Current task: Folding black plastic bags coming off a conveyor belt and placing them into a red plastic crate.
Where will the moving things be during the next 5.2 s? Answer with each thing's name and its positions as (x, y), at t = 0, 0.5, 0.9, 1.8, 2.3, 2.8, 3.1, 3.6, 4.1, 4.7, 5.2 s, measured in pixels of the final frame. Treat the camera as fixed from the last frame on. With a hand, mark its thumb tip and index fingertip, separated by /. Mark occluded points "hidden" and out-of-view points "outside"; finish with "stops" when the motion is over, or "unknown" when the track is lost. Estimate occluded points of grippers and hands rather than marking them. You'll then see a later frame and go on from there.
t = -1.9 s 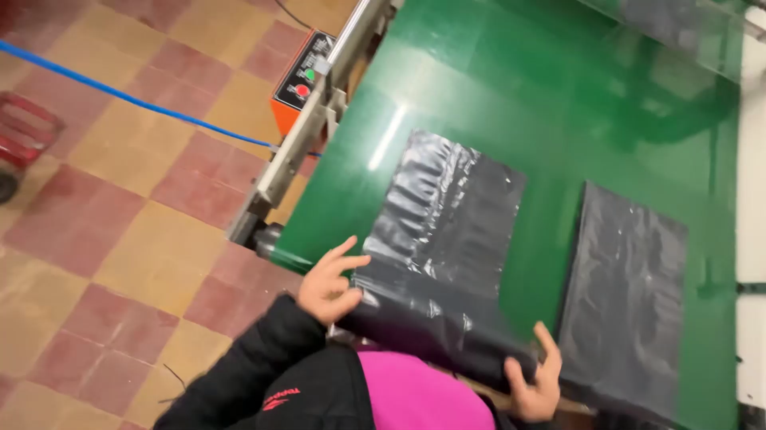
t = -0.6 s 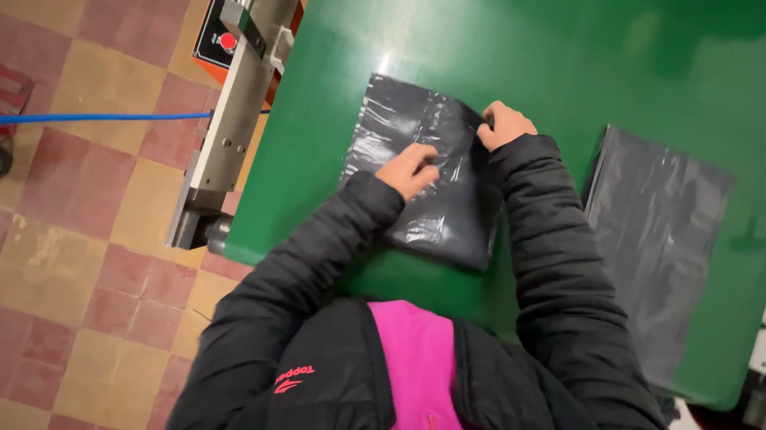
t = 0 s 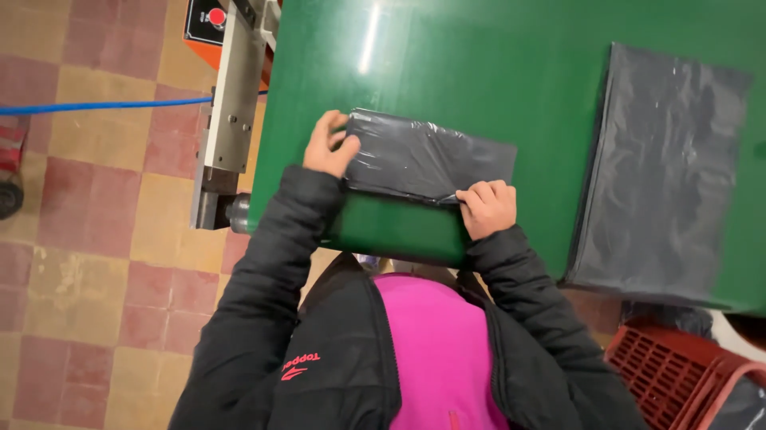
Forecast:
black plastic bag: (429, 159) (461, 193) (494, 188) (452, 213) stops
black plastic bag: (664, 173) (664, 173) (664, 173) (664, 173) (611, 223) (581, 177) (579, 181) (578, 194) (584, 215) (623, 224) (609, 221)
left hand: (354, 139)/(350, 119) (412, 230)/(410, 223) (449, 166)/(432, 165) (564, 294)/(595, 296) (588, 304)/(611, 302) (551, 135)/(534, 133) (542, 138)/(525, 138) (590, 208)/(594, 183) (500, 156)/(535, 170) (563, 250)/(561, 245) (617, 205)/(597, 199)
right hand: (463, 197)/(461, 196) (417, 234)/(411, 210) (487, 202)/(477, 187) (587, 264)/(574, 249) unknown

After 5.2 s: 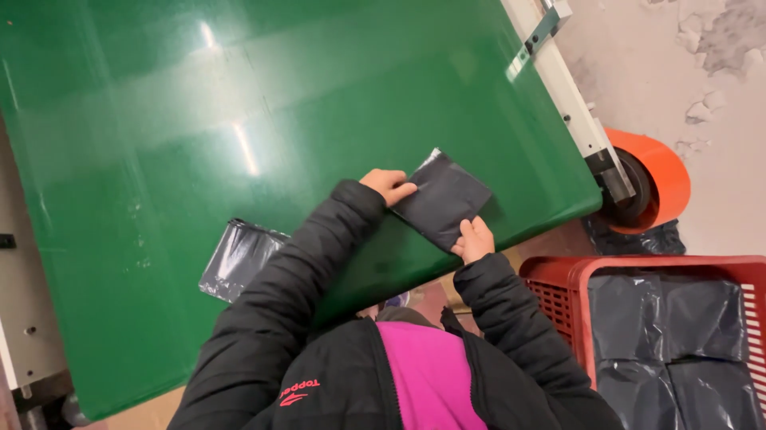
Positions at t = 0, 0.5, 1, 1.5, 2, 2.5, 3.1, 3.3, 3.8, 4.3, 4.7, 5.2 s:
black plastic bag: (243, 259) (243, 259) (243, 259) (235, 260) (257, 382) outside outside outside outside outside hidden hidden
black plastic bag: (442, 199) (445, 215) (212, 242) (220, 267) (244, 405) outside outside outside outside outside hidden hidden
black plastic bag: hidden hidden hidden hidden hidden hidden (36, 209) (36, 209) (36, 209) (36, 209) (36, 209) (74, 191)
left hand: (414, 185)/(404, 187) (413, 202)/(408, 190) (154, 243)/(136, 234) (185, 257)/(161, 251) (225, 388)/(235, 371) outside outside outside outside outside (43, 305)/(38, 308) (32, 296)/(36, 299)
right hand: (464, 219)/(457, 215) (454, 223)/(462, 220) (249, 257)/(255, 232) (234, 274)/(245, 253) (258, 402)/(268, 351) outside outside outside outside outside (219, 277)/(217, 266) (187, 264)/(190, 257)

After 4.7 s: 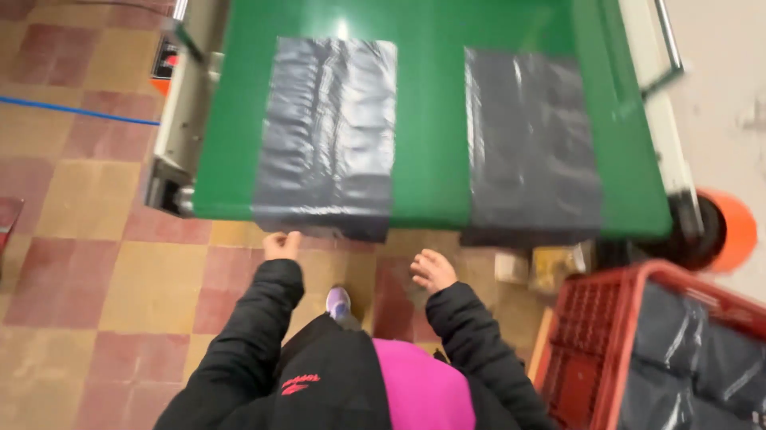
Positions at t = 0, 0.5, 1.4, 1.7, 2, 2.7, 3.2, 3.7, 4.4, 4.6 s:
black plastic bag: (329, 137) (352, 165) (342, 115) (336, 119) (333, 125) (352, 139) (376, 147) (388, 150) (379, 149) (379, 149)
black plastic bag: (530, 143) (530, 143) (530, 143) (530, 143) (530, 143) (530, 143) (530, 143) (530, 143) (562, 98) (566, 106)
left hand: (302, 232)/(291, 233) (289, 223)/(284, 227) (285, 83)/(279, 78) (286, 80)/(280, 74) (326, 80)/(326, 80) (295, 110)/(284, 87) (334, 133)/(329, 134) (363, 97)/(351, 102) (517, 177)/(538, 171) (546, 180)/(560, 178)
right hand: (426, 261)/(422, 254) (400, 243)/(397, 239) (388, 84)/(390, 90) (371, 68)/(377, 46) (369, 70)/(369, 62) (381, 126)/(376, 120) (340, 146)/(334, 133) (401, 132)/(394, 129) (539, 227)/(529, 217) (539, 241)/(535, 232)

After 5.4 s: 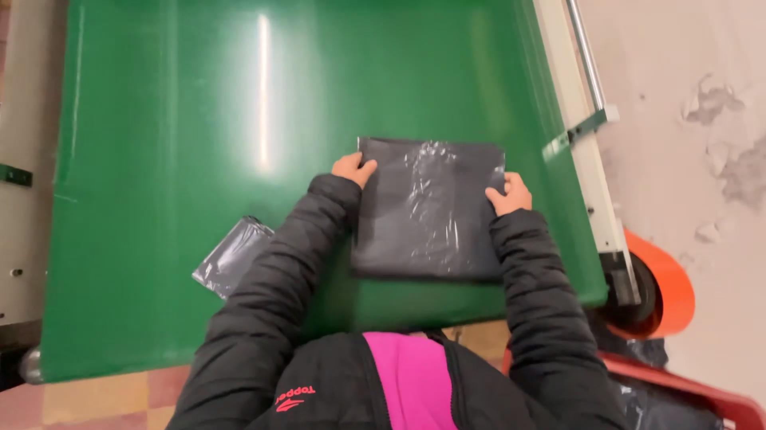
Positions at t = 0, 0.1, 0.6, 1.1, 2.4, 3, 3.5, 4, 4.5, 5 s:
black plastic bag: (233, 257) (233, 257) (233, 257) (233, 257) (233, 257) (292, 245) (318, 291) (304, 284) (332, 243) (337, 246)
black plastic bag: (429, 209) (428, 212) (431, 219) (423, 228) (466, 260) (372, 273) (406, 285) (415, 289) (429, 293) (332, 249)
left hand: (375, 159)/(367, 160) (374, 161)/(364, 164) (399, 190)/(394, 181) (325, 180)/(368, 190) (439, 255)/(425, 244) (234, 271)/(200, 240) (254, 318)/(248, 294) (230, 322)/(227, 302) (309, 238)/(312, 224) (298, 211)/(312, 225)
right hand: (488, 187)/(500, 174) (485, 179)/(500, 161) (460, 171)/(470, 159) (472, 241)/(470, 238) (484, 289)/(475, 279) (384, 281)/(390, 262) (413, 305)/(423, 281) (427, 306)/(437, 284) (439, 302)/(449, 274) (356, 243)/(352, 226)

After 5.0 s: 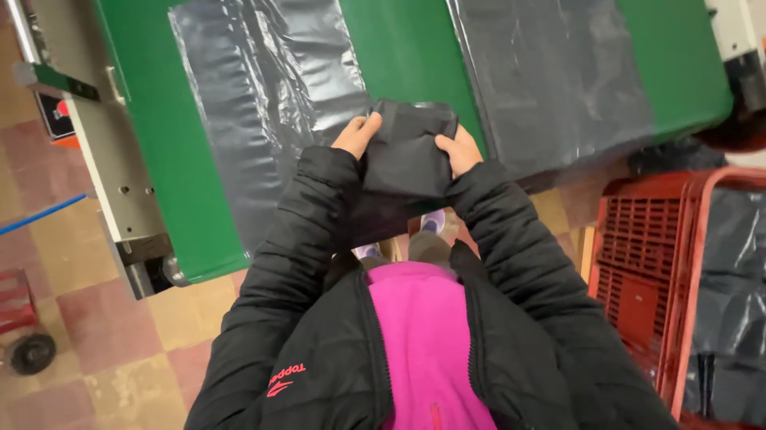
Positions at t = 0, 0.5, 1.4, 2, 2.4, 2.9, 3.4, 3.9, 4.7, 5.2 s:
black plastic bag: (407, 149) (453, 224) outside outside hidden hidden hidden hidden hidden hidden
black plastic bag: (410, 149) (492, 234) outside outside hidden hidden hidden hidden hidden hidden
black plastic bag: (273, 113) (273, 113) (273, 113) (273, 113) (273, 113) (153, 112) outside outside outside outside
left hand: (366, 111)/(381, 126) (426, 214)/(440, 189) outside outside (299, 250)/(296, 248) (155, 213)/(160, 212) outside outside outside outside
right hand: (437, 138)/(428, 119) (457, 235)/(504, 175) outside outside (386, 245)/(380, 224) (290, 193)/(294, 182) outside outside outside (139, 10)/outside

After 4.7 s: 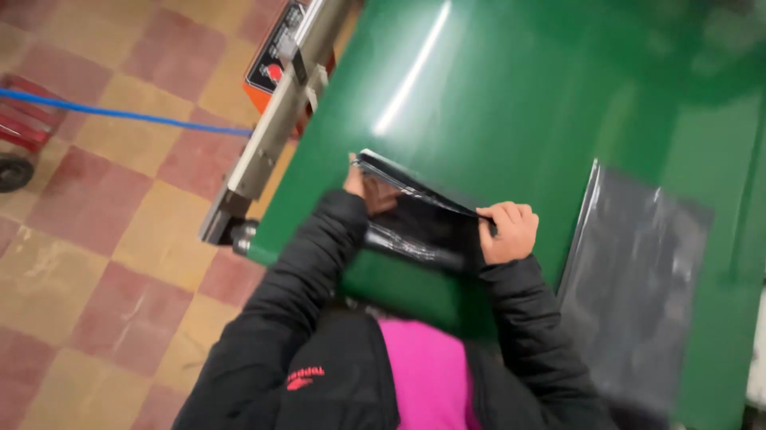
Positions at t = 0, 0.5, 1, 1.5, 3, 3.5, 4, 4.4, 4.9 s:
black plastic bag: (421, 215) (444, 246) (468, 269) (482, 288) (394, 266) (394, 266) (394, 266) (394, 266) (417, 289)
black plastic bag: (634, 287) (634, 287) (634, 287) (634, 287) (619, 308) (588, 289) (569, 275) (571, 311) (578, 337)
left hand: (355, 154)/(399, 168) (380, 241)/(377, 208) (437, 254)/(431, 261) (450, 260)/(433, 248) (600, 248)/(590, 231) (570, 241)/(569, 218) (510, 204)/(535, 234) (454, 252)/(450, 220) (400, 262)/(395, 244)
right hand: (484, 217)/(482, 212) (476, 281)/(473, 272) (447, 305)/(439, 289) (493, 325)/(478, 309) (691, 336)/(719, 330) (653, 262)/(681, 240) (649, 283)/(656, 279) (588, 366)/(593, 353) (539, 333)/(538, 326)

